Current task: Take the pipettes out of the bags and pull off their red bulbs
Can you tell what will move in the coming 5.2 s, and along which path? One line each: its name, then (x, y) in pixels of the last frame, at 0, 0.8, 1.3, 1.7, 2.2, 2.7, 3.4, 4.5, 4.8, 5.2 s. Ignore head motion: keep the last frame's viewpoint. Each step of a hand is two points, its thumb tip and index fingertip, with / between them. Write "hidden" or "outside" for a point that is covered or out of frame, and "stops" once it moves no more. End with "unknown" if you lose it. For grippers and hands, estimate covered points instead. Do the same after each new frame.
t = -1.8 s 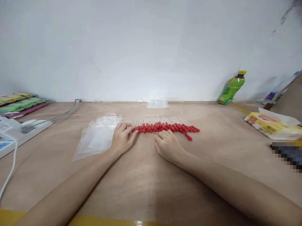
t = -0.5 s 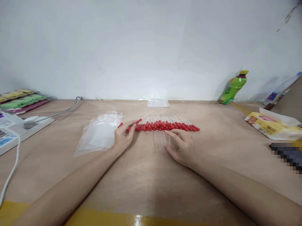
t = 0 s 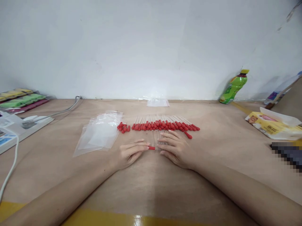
red rubber bulb: (151, 148) (153, 149) (152, 152) (146, 148) (113, 119) (118, 124) stops
clear glass pipette tube: (161, 148) (162, 149) (161, 152) (163, 150) (164, 134) (161, 134) hidden hidden hidden hidden
red rubber bulb: hidden hidden hidden hidden hidden hidden hidden (139, 119) (147, 144) (149, 148)
clear glass pipette tube: hidden hidden hidden hidden hidden hidden hidden (143, 113) (160, 141) (162, 148)
left hand: (142, 152)/(151, 149) (153, 152)/(158, 146) (152, 155)/(157, 152) (146, 151)/(150, 149) (113, 121)/(113, 116) (136, 134)/(138, 130) (145, 131)/(146, 124) (137, 124)/(136, 126) (141, 148)/(139, 143) (147, 155)/(151, 142)
right hand: (162, 152)/(158, 147) (159, 152)/(154, 147) (161, 155)/(157, 154) (170, 152)/(163, 150) (173, 140)/(168, 136) (165, 137)/(163, 138) (149, 148)/(155, 144) (168, 142)/(166, 139) (163, 148)/(163, 131) (162, 149)/(159, 147)

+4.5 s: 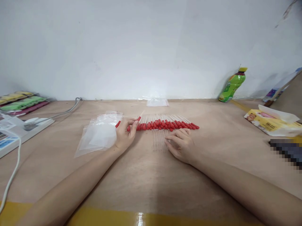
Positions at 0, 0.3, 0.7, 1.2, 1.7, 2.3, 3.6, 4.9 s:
red rubber bulb: (138, 119) (147, 143) (150, 147) (154, 149) (153, 150) (151, 152) (118, 121) hidden
clear glass pipette tube: (143, 113) (160, 140) (162, 147) (163, 148) (162, 149) (161, 152) (161, 138) hidden
left hand: (137, 124)/(136, 125) (141, 147)/(139, 142) (148, 154)/(151, 141) (155, 151)/(159, 146) (153, 151)/(157, 148) (152, 154)/(155, 152) (119, 123)/(118, 120) (145, 129)/(143, 127)
right hand: (168, 141)/(166, 139) (163, 147)/(162, 130) (162, 148)/(159, 146) (160, 150)/(156, 146) (160, 151)/(157, 150) (162, 154)/(158, 151) (168, 144)/(165, 143) (147, 149)/(151, 143)

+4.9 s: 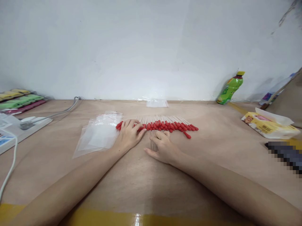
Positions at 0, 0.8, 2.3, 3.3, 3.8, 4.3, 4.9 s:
red rubber bulb: hidden (148, 147) (151, 153) (115, 129) hidden hidden hidden
clear glass pipette tube: hidden (160, 147) (160, 153) (154, 133) hidden hidden hidden
left hand: (145, 130)/(143, 127) (142, 148)/(145, 146) (152, 155)/(155, 153) (117, 131)/(113, 131) (127, 129)/(126, 128) (138, 126)/(134, 127) (148, 147)/(147, 146)
right hand: (147, 150)/(151, 143) (163, 150)/(160, 142) (164, 156)/(161, 155) (157, 136)/(154, 136) (140, 146)/(146, 141) (155, 150)/(158, 147) (163, 147)/(158, 139)

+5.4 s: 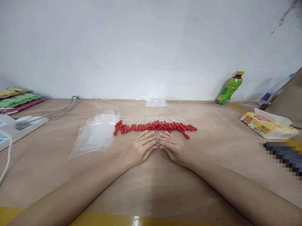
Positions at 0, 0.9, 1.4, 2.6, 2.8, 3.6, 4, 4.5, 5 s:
red rubber bulb: (154, 146) (138, 141) (112, 126) (113, 130) (113, 130) (113, 130) (113, 130) (113, 130) hidden
clear glass pipette tube: (162, 146) (163, 142) (154, 132) hidden hidden hidden hidden hidden hidden
red rubber bulb: hidden hidden hidden hidden (141, 133) (151, 147) (152, 148) (148, 150) (111, 125)
clear glass pipette tube: hidden hidden hidden hidden (153, 127) (160, 146) (160, 148) (158, 150) (156, 134)
left hand: (156, 147)/(159, 142) (139, 144)/(143, 141) (112, 127)/(111, 122) (137, 126)/(136, 126) (137, 136)/(138, 133) (154, 150)/(156, 144) (153, 151)/(155, 148) (147, 150)/(149, 149) (113, 126)/(112, 121)
right hand: (163, 147)/(156, 143) (168, 146)/(163, 145) (158, 136)/(154, 135) (164, 157)/(161, 145) (165, 150)/(162, 134) (162, 148)/(158, 144) (161, 151)/(156, 148) (167, 151)/(162, 150) (162, 140)/(156, 136)

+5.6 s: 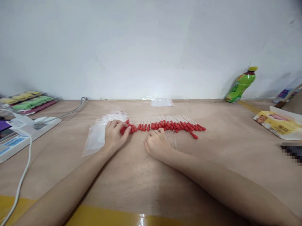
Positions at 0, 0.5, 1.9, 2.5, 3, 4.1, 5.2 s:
red rubber bulb: hidden hidden (155, 144) (159, 148) (158, 148) (126, 120) hidden
clear glass pipette tube: hidden hidden (167, 145) (167, 148) (165, 149) (170, 133) hidden
left hand: (129, 127)/(127, 127) (143, 131)/(141, 128) (151, 148)/(156, 140) (159, 152)/(162, 148) (158, 150)/(161, 149) (125, 124)/(128, 119) (132, 129)/(129, 126)
right hand: (146, 141)/(149, 141) (152, 148)/(157, 141) (166, 147)/(165, 146) (165, 150)/(163, 149) (167, 151)/(165, 152) (175, 137)/(169, 133) (148, 146)/(157, 140)

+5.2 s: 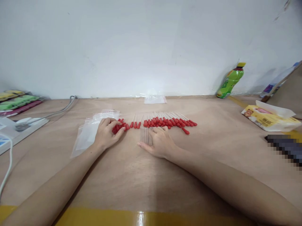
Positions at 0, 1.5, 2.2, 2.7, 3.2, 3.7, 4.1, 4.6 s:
red rubber bulb: hidden (146, 141) (149, 146) (136, 137) (110, 122) hidden hidden hidden
clear glass pipette tube: hidden (157, 141) (158, 145) (167, 137) (167, 129) hidden hidden hidden
glass pipette with red bulb: hidden (139, 121) (139, 121) (139, 121) (139, 121) (139, 121) (139, 121) (150, 136)
left hand: (124, 128)/(121, 125) (146, 143)/(149, 139) (149, 148)/(152, 146) (135, 137)/(138, 135) (112, 124)/(108, 119) (123, 123)/(121, 123) (136, 124)/(133, 125) (140, 138)/(140, 136)
right hand: (140, 144)/(150, 138) (160, 142)/(157, 142) (159, 147)/(161, 150) (170, 139)/(168, 139) (169, 132)/(167, 133) (158, 142)/(163, 136) (163, 135)/(165, 131) (160, 141)/(160, 125)

